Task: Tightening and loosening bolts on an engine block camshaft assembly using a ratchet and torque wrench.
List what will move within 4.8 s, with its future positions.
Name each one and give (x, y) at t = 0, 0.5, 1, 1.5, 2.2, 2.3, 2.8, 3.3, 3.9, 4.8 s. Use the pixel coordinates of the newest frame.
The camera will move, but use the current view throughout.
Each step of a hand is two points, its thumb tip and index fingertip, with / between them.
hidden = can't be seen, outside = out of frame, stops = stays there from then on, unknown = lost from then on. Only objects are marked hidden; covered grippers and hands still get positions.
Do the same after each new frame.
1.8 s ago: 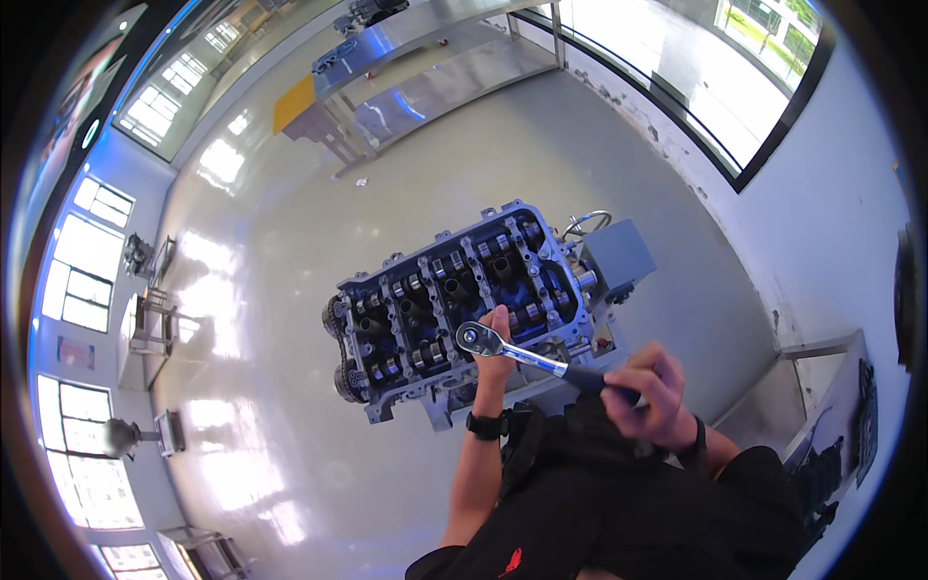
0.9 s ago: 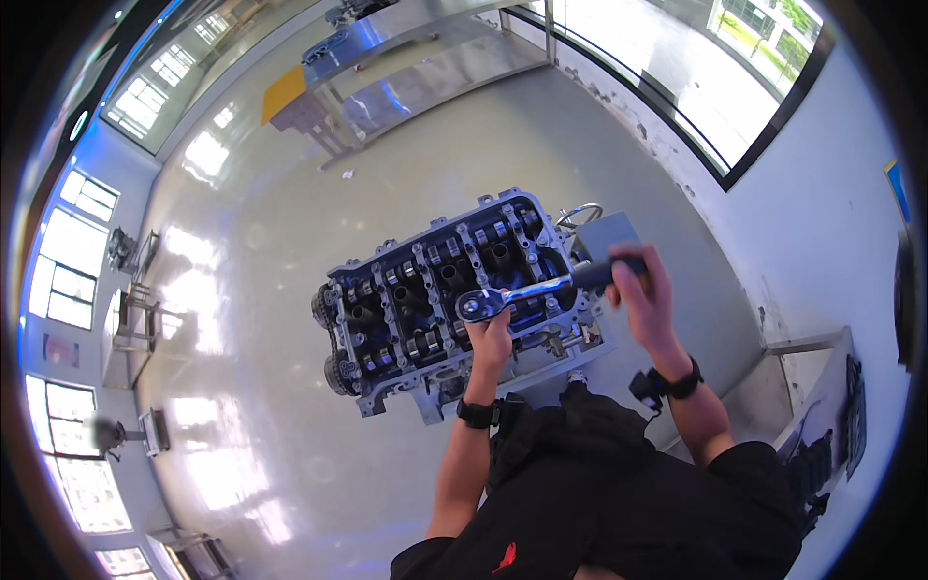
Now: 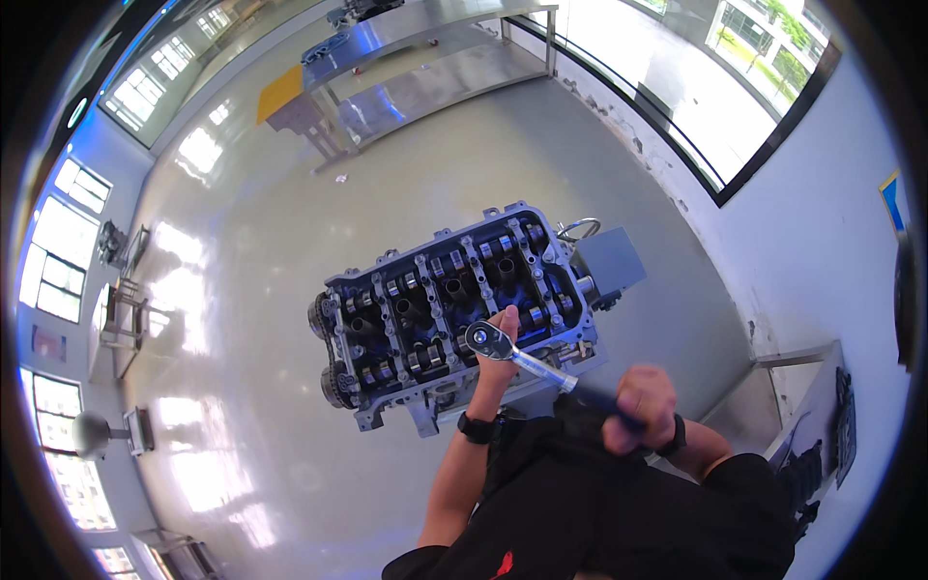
large ratchet wrench with extension bar: (551, 376) (547, 369) (552, 314) (537, 378) (546, 367) (547, 369) (555, 371) (548, 372) (538, 334) (457, 422)
left hand: (512, 307)/(510, 339) (505, 309)/(507, 337) (501, 302)/(505, 333) (497, 310)/(498, 343) (514, 301)/(516, 326) (515, 300)/(517, 325) (529, 298)/(528, 322) (527, 292)/(527, 322) (499, 275)/(511, 308) (442, 334)/(448, 361)
right hand: (614, 394)/(638, 369) (610, 393)/(619, 376) (608, 352)/(621, 319) (608, 395)/(620, 382) (604, 451)/(622, 420) (601, 454)/(620, 424) (585, 465)/(607, 438) (557, 474)/(583, 451) (603, 449)/(611, 425) (485, 508)/(506, 492)

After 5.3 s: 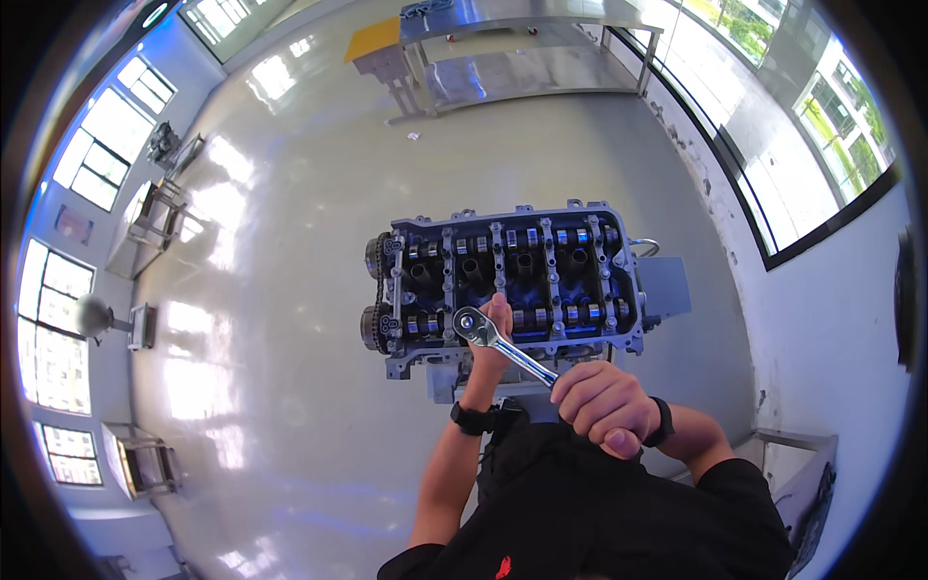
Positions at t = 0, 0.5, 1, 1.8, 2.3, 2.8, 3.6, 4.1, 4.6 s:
large ratchet wrench with extension bar: (531, 365) (531, 361) (545, 364) (611, 465) (604, 562) outside outside outside outside
black-handled socket driver: hidden hidden hidden outside outside outside outside outside (638, 577)
left hand: (497, 291)/(500, 332) (498, 298)/(505, 331) (518, 316)/(518, 333) (597, 424)/(603, 397) (593, 554)/(601, 546) outside/(593, 579) outside outside outside/(648, 579)
right hand: (610, 437)/(610, 433) (622, 424)/(604, 435) (650, 382)/(597, 403) (588, 505)/(601, 496) (601, 569)/(608, 568) outside outside outside outside

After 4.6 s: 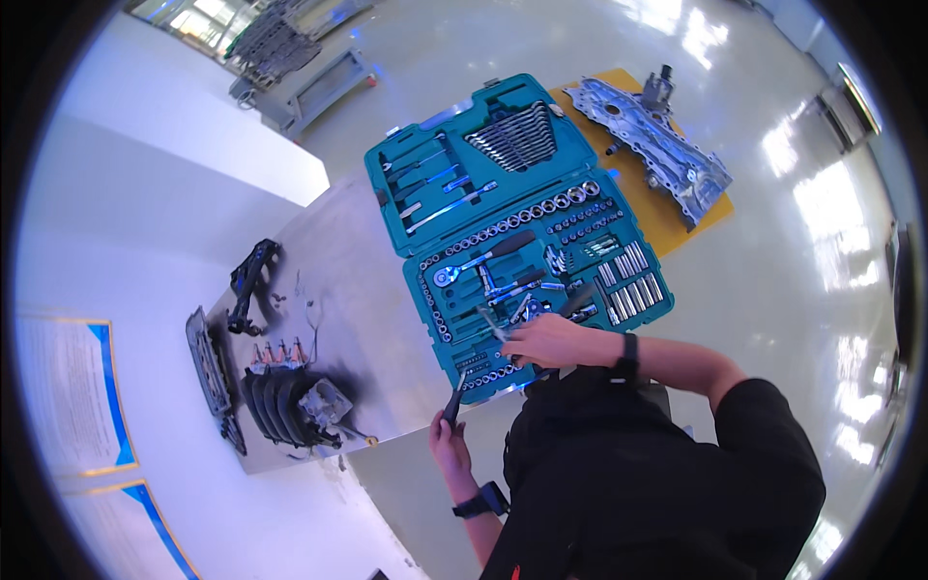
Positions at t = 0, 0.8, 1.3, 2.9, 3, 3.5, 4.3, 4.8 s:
large ratchet wrench with extension bar: (534, 338) (504, 354) stops
black-handled socket driver: (455, 400) (466, 413) (468, 403) (502, 409) (502, 410) (504, 417) (503, 438) (490, 425)
chrome deep socket: hidden hidden (544, 286) (547, 357) (548, 358) (555, 367) (524, 419) (511, 415)
left hand: (448, 421)/(446, 411) (490, 423)/(484, 412) (488, 407)/(484, 401) (510, 423)/(498, 408) (510, 424)/(499, 409) (514, 430)/(501, 415) (511, 433)/(502, 419) (502, 435)/(496, 418)
right hand: (524, 365)/(511, 354) (602, 282)/(596, 277) (558, 298)/(553, 286) (552, 356)/(544, 342) (554, 361)/(546, 347) (578, 371)/(565, 358) (533, 397)/(537, 388) (517, 406)/(528, 400)

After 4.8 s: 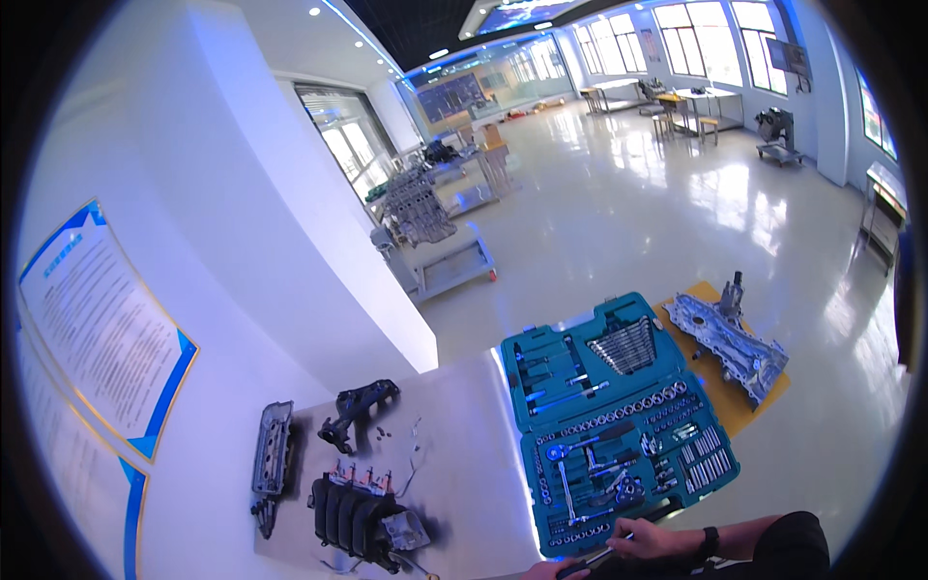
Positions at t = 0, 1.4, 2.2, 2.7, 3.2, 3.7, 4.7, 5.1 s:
black-handled socket driver: (574, 567) outside hidden hidden hidden hidden hidden hidden
chrome deep socket: (600, 554) outside hidden hidden hidden hidden hidden hidden
left hand: (588, 571)/(582, 561) outside unknown
right hand: (611, 542)/(619, 541) outside unknown

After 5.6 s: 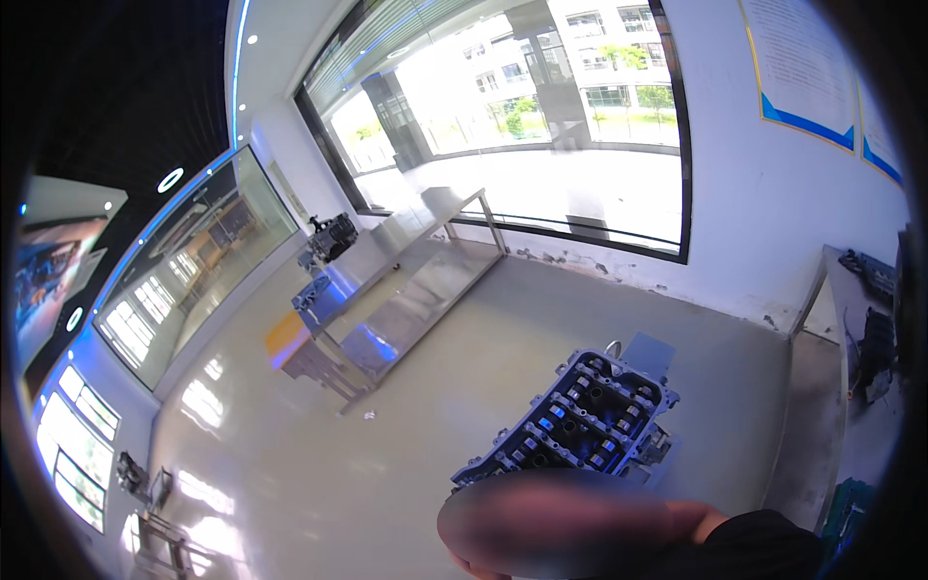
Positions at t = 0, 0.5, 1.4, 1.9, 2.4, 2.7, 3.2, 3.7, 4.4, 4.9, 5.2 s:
left hand: (454, 530)/(463, 516) (453, 539)/(462, 524) (489, 537)/(482, 525) (479, 530)/(486, 518) (470, 518)/(476, 508) (461, 512)/(468, 502) (458, 507)/(465, 497) (459, 508)/(466, 498) (466, 510)/(474, 500) (480, 518)/(488, 508) (483, 534)/(487, 524)
right hand: (502, 528)/(492, 515) (488, 543)/(481, 530) (500, 536)/(493, 534) (503, 534)/(498, 531) (506, 536)/(500, 528) (507, 536)/(500, 527) (500, 539)/(494, 529) (500, 541)/(497, 529) (506, 553)/(503, 538) (511, 553)/(500, 537) (506, 548)/(497, 545)

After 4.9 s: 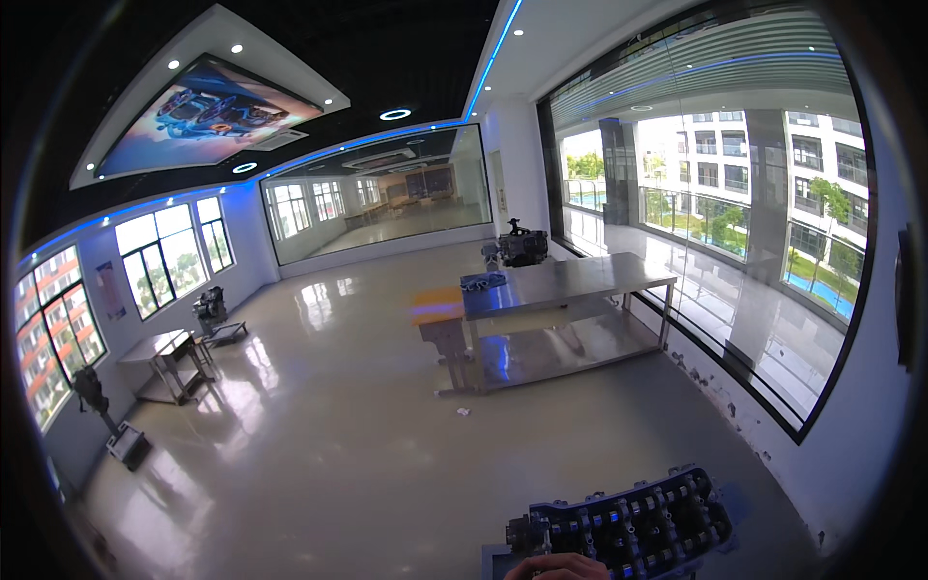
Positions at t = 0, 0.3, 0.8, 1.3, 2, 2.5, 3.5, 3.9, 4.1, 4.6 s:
black-handled socket driver: hidden hidden (537, 579) (528, 575) (541, 564) (540, 555) (522, 559) (503, 551) (516, 556) (534, 552)
left hand: (528, 554)/(539, 549) (520, 567)/(527, 562) outside/(518, 568) outside/(524, 563) outside/(546, 554) (531, 562)/(538, 545) (525, 574)/(511, 543) (505, 563)/(496, 532) (518, 565)/(512, 541) (523, 561)/(528, 539)
right hand: outside/(547, 575) outside outside/(554, 571) outside/(540, 567) (526, 574)/(554, 559) (533, 565)/(543, 552) (531, 572)/(539, 550) (578, 559)/(582, 549) (574, 562)/(576, 552) (554, 558)/(556, 546)

